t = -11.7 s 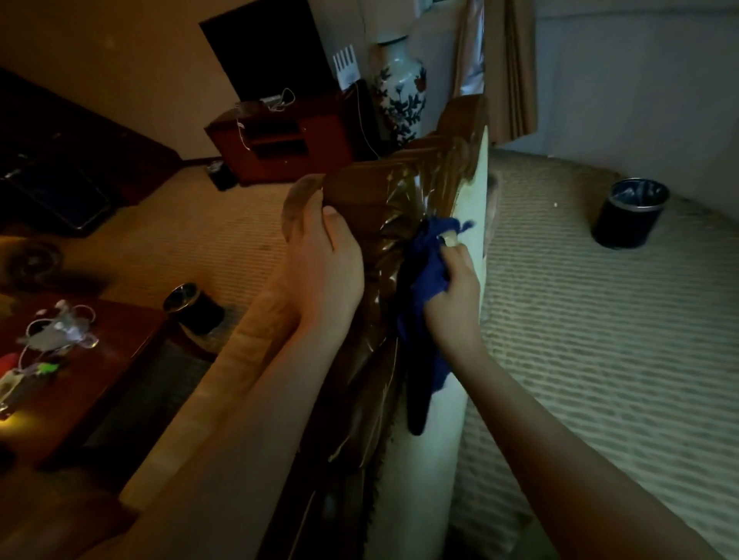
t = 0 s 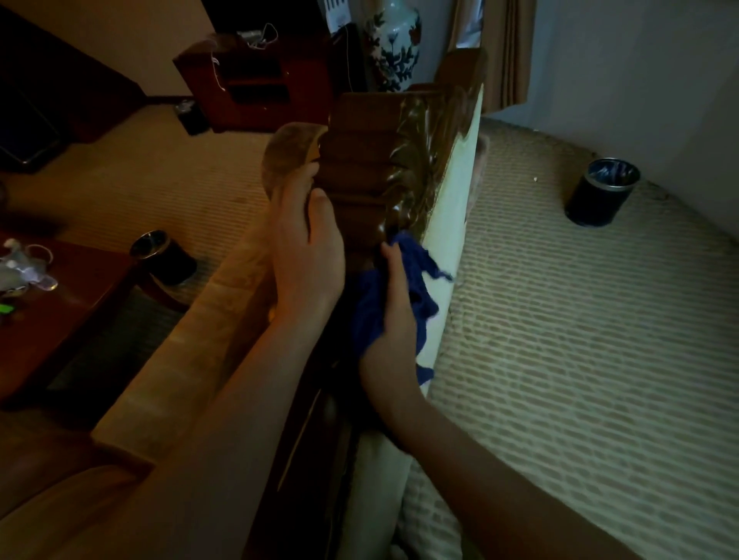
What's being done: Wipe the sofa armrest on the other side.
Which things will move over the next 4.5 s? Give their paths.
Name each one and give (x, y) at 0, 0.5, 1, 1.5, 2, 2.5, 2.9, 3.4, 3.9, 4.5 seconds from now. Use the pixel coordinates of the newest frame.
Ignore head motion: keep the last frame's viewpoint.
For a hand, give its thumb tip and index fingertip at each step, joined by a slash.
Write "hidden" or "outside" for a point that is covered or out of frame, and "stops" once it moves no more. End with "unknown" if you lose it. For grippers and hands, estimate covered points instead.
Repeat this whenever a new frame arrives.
blue cleaning cloth: hidden hidden (390, 338) (371, 315) (365, 338) (276, 338) (311, 352) (318, 252) (325, 157) (337, 122)
left hand: (316, 187)/(322, 165) (315, 192)/(328, 171) (316, 193)/(331, 173) (277, 196)/(298, 180) (240, 257)/(267, 250) (201, 283)/(199, 261) (273, 316)/(279, 288) (304, 249)/(313, 237) (332, 178)/(337, 156) (325, 130)/(334, 105)

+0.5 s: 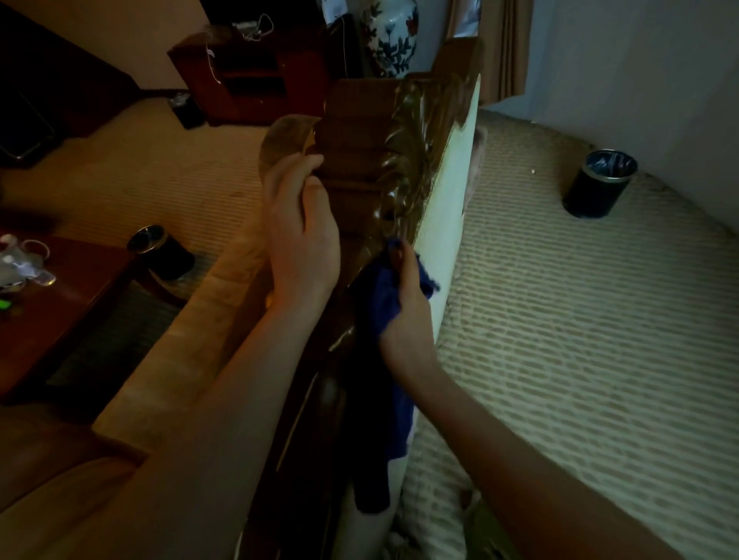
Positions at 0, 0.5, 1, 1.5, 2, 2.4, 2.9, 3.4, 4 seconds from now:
blue cleaning cloth: hidden (385, 325) (367, 302) (361, 325) (272, 325) (307, 340) (315, 243) (320, 147) (331, 111)
left hand: (309, 180)/(322, 160) (310, 181)/(325, 162) (272, 185)/(293, 169) (236, 246)/(262, 239) (196, 271)/(194, 249) (270, 304)/(275, 276) (300, 239)/(309, 228) (327, 168)/(333, 147) (319, 119)/(329, 95)

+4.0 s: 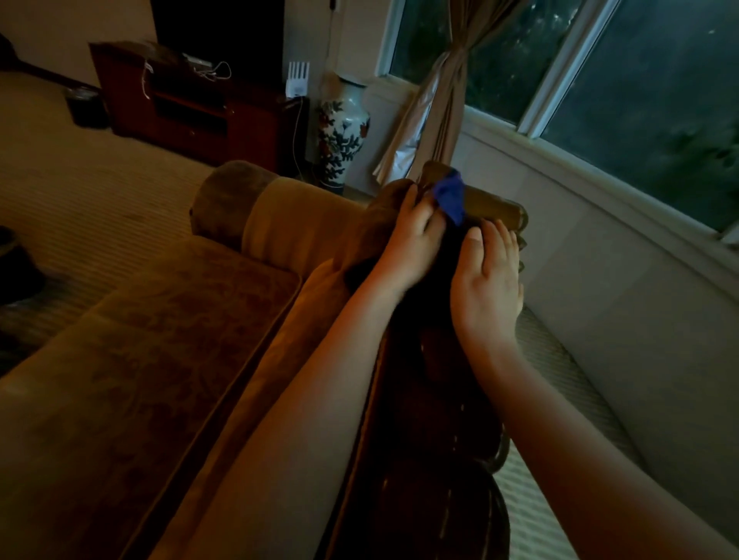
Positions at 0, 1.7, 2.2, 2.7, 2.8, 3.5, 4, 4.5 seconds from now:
blue cleaning cloth: (447, 206) (501, 337) (490, 391) (478, 450) (470, 498) (394, 363) (392, 379) (441, 404)
right hand: (478, 231)/(486, 211) (461, 370)/(446, 338) unknown

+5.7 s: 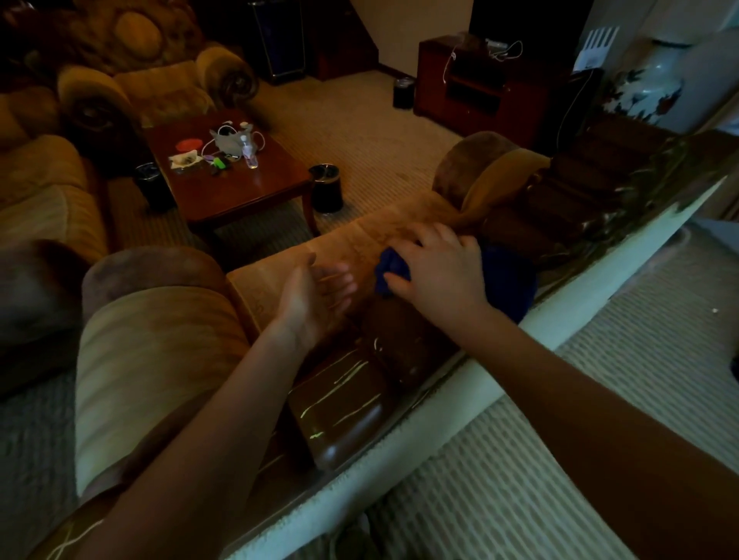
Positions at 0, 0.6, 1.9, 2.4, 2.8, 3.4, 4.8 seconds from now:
blue cleaning cloth: (485, 277) (472, 292) (436, 271) (466, 221) (493, 213) (543, 198) (602, 285)
left hand: (315, 256)/(350, 267) (308, 264)/(343, 276) (313, 246)/(344, 259) (359, 208)/(385, 223) (406, 187)/(429, 204) (493, 167)/(506, 184) (600, 228)/(636, 176)
right hand: (387, 274)/(394, 250) (379, 270)/(378, 268) (317, 327)/(332, 316) (387, 273)/(403, 274) (466, 199)/(481, 193) (533, 195)/(543, 190) (582, 266)/(578, 270)

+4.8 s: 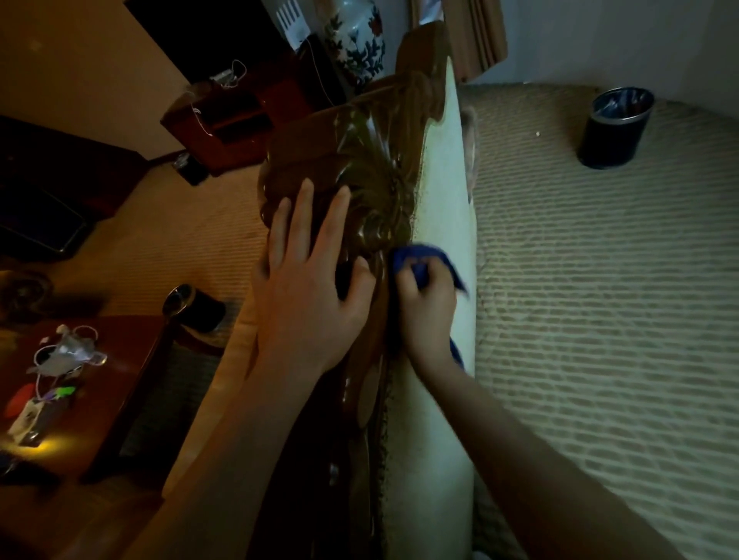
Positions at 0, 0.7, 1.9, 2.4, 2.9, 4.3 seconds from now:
blue cleaning cloth: (430, 271) (418, 278) (381, 405) (372, 518) outside (404, 397)
left hand: (361, 260)/(341, 184) (358, 255)/(339, 183) (339, 261)/(332, 194) (235, 399)/(256, 390) (274, 464)/(249, 419) (273, 468)/(241, 419)
right hand: (399, 268)/(399, 275) (389, 290)/(408, 265) (323, 432)/(332, 401) outside/(291, 530) outside (401, 384)/(396, 378)

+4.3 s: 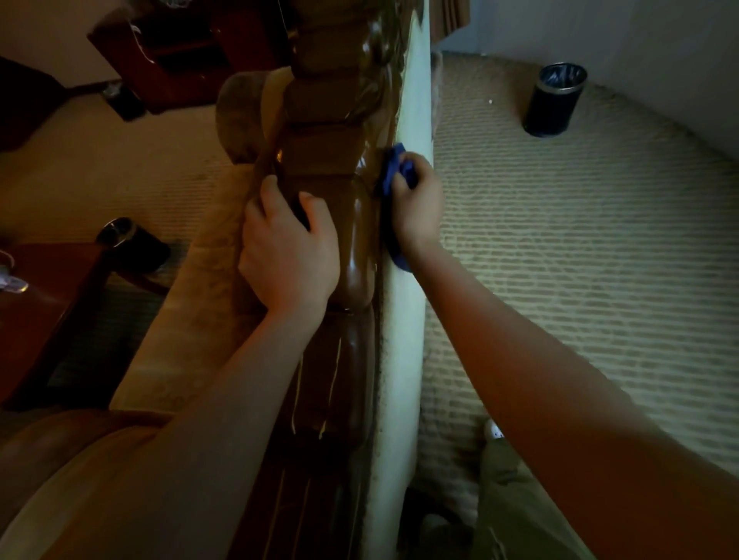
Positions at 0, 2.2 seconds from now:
blue cleaning cloth: (398, 191) (336, 301)
left hand: (304, 191)/(268, 169) (207, 347)/(247, 329)
right hand: (397, 179)/(394, 170) (279, 326)/(264, 296)

